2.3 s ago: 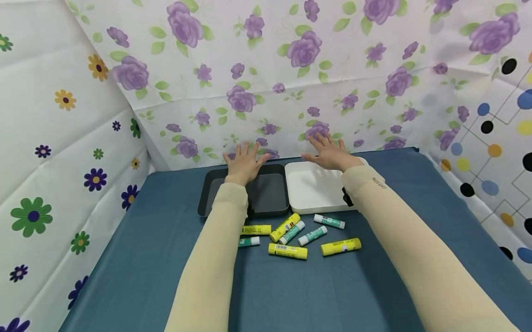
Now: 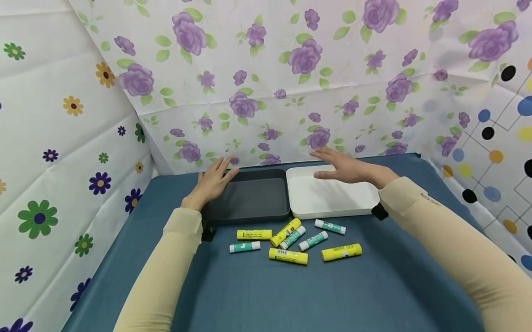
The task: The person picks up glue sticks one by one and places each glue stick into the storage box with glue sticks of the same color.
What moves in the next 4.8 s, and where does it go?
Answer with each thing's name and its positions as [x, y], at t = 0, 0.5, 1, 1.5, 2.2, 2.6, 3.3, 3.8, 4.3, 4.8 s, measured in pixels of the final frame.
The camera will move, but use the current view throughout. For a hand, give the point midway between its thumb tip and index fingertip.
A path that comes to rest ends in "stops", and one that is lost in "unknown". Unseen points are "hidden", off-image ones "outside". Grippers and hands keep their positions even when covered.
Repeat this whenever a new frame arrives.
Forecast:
left hand: [234, 162] [225, 166] [219, 169] [213, 172] [206, 177] [203, 179] [202, 182] [203, 185] [203, 189] [203, 194]
right hand: [308, 164] [304, 173] [303, 178] [307, 186] [310, 194] [312, 201] [317, 216] [320, 229] [323, 237] [326, 240]

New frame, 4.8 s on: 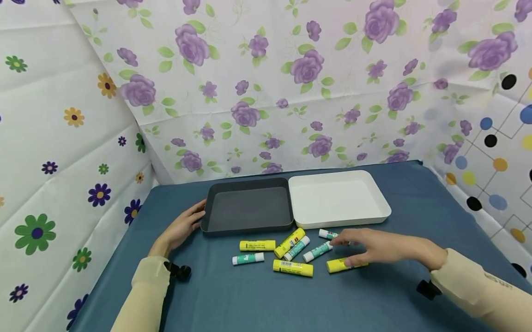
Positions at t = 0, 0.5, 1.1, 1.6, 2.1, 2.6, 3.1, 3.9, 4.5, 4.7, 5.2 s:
yellow glue stick: [347, 264] [347, 264] [347, 264] [347, 264] [347, 264] [346, 263] [343, 249] [338, 218] [334, 200] [332, 197] [329, 188]
right hand: [331, 250] [332, 257] [330, 260] [330, 260] [331, 263] [332, 263] [330, 248] [326, 217] [322, 199] [320, 197] [318, 188]

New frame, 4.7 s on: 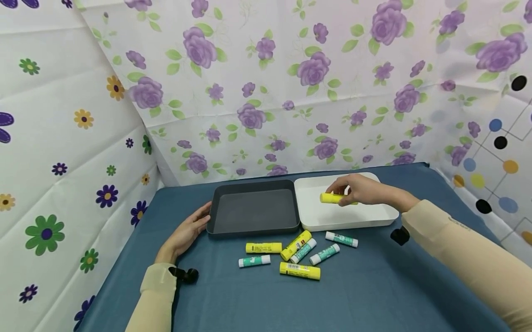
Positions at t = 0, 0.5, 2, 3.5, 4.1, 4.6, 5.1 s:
yellow glue stick: [339, 199] [335, 190] [333, 189] [334, 189] [332, 185] stops
right hand: [327, 199] [324, 190] [324, 188] [326, 188] [327, 183] [329, 181] [331, 185]

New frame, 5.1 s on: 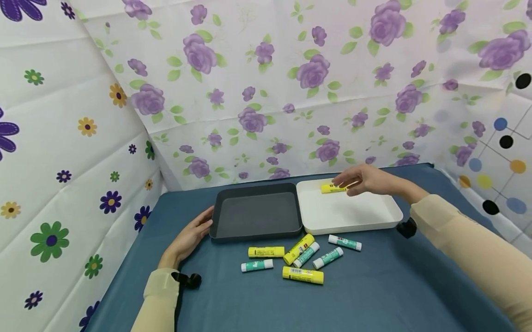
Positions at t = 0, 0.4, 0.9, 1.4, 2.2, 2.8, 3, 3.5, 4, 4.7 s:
right hand: [333, 188] [332, 194] [330, 205] [328, 218] [325, 238] [323, 249] [322, 251] [321, 254] [321, 258] [321, 251]

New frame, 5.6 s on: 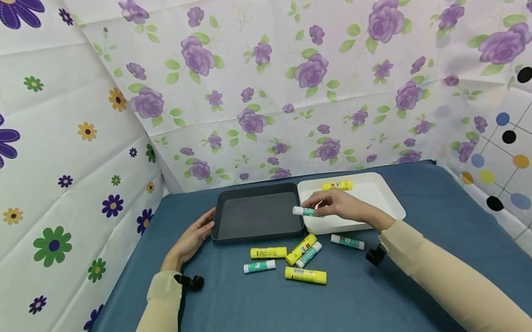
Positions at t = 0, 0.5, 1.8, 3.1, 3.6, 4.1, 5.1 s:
green and white glue stick: [307, 212] [290, 196] [271, 188] [266, 200] [268, 200] [268, 200] [268, 204]
right hand: [303, 208] [287, 194] [267, 185] [262, 197] stops

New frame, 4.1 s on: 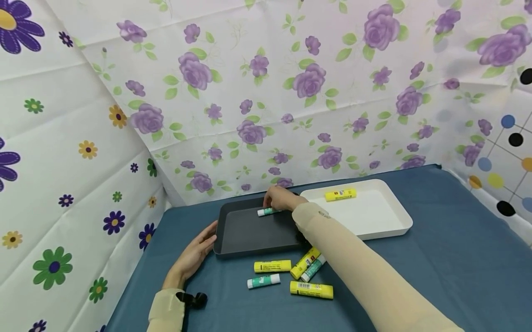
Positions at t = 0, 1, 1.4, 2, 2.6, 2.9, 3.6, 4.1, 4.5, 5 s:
right hand: [268, 206] [268, 208] [268, 207] [272, 201] [282, 200] [287, 200] [304, 208] [313, 214] [318, 222] [324, 239]

